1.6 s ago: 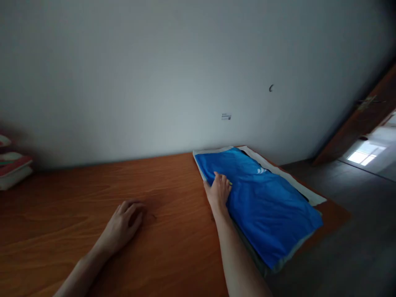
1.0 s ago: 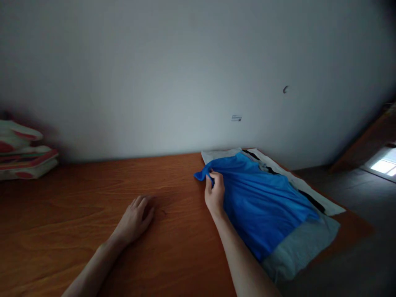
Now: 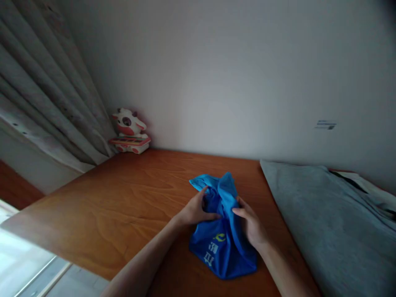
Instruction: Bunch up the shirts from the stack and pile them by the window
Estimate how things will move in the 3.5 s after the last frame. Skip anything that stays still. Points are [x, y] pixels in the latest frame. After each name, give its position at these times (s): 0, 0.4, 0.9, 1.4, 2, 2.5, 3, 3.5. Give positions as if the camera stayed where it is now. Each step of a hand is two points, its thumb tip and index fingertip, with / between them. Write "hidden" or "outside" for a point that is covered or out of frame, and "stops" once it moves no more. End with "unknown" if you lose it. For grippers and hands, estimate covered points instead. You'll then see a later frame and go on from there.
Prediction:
blue T-shirt: [223, 227] [209, 203] [133, 183] [130, 178] stops
gray T-shirt: [331, 227] [331, 227] [331, 227] [331, 227] [331, 227] outside [274, 218] [249, 216]
left hand: [219, 216]/[212, 189] [192, 187]/[193, 187] [162, 182]/[158, 171] [153, 180]/[151, 172] [204, 200]/[208, 198] [205, 200]/[208, 197] [207, 196]/[208, 192] [212, 205]/[209, 195]
right hand: [233, 208]/[233, 209] [242, 196]/[242, 195] [236, 198]/[237, 198] [234, 199]/[235, 199] [308, 203]/[279, 199] [294, 196]/[275, 187] [226, 215]/[211, 248] [262, 201]/[267, 201]

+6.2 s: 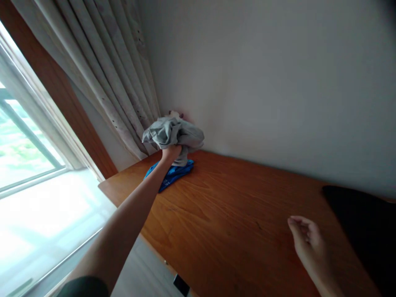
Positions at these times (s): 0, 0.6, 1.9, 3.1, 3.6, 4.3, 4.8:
gray T-shirt: [173, 135] [171, 164] stops
black printed T-shirt: [368, 235] [368, 235] outside [281, 214] [286, 227] [278, 213] [270, 229]
left hand: [184, 145]/[185, 138] [251, 211]/[255, 195] [261, 209]/[267, 192] [258, 189]/[256, 200] [265, 201]/[267, 206] [210, 165]/[217, 167] [261, 224]/[245, 186]
right hand: [289, 218]/[293, 219] [316, 216]/[312, 219] [277, 207]/[262, 228] [250, 224]/[244, 217] [283, 202]/[278, 207] [391, 234]/[366, 228] [282, 220]/[289, 211]

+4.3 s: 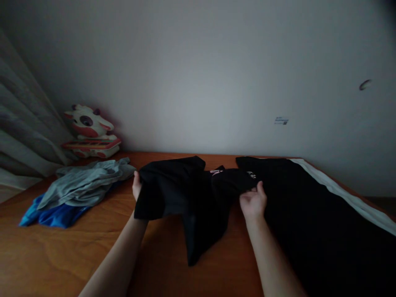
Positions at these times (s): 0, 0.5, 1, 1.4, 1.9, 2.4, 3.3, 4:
black printed T-shirt: [195, 196] [199, 211] [200, 200] [141, 148] [99, 182] [95, 182] stops
left hand: [140, 169]/[153, 169] [198, 207]/[183, 179] [193, 196]/[190, 181] [122, 145]/[107, 134] [93, 183]/[78, 171] [199, 194]/[202, 188] [195, 187]/[190, 187] [198, 188]/[195, 189]
right hand: [259, 180]/[251, 181] [212, 197]/[217, 187] [211, 190]/[213, 184] [215, 185]/[218, 185] [212, 188]/[217, 187] [230, 180]/[230, 181] [268, 188]/[260, 182] [278, 190]/[286, 196]

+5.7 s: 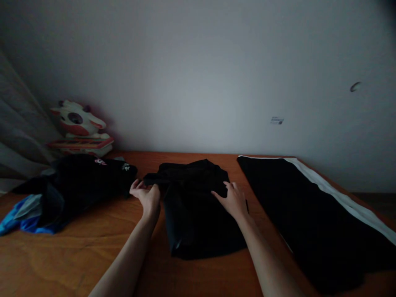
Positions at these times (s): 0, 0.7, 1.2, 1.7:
plain black T-shirt: [198, 208] [188, 224] [181, 206] [187, 225]
left hand: [156, 181]/[144, 177] [187, 208]/[189, 195] [185, 190]/[182, 181] [196, 207]/[191, 185]
right hand: [214, 191]/[222, 184] [205, 195]/[204, 197] [203, 205]/[210, 185] unknown

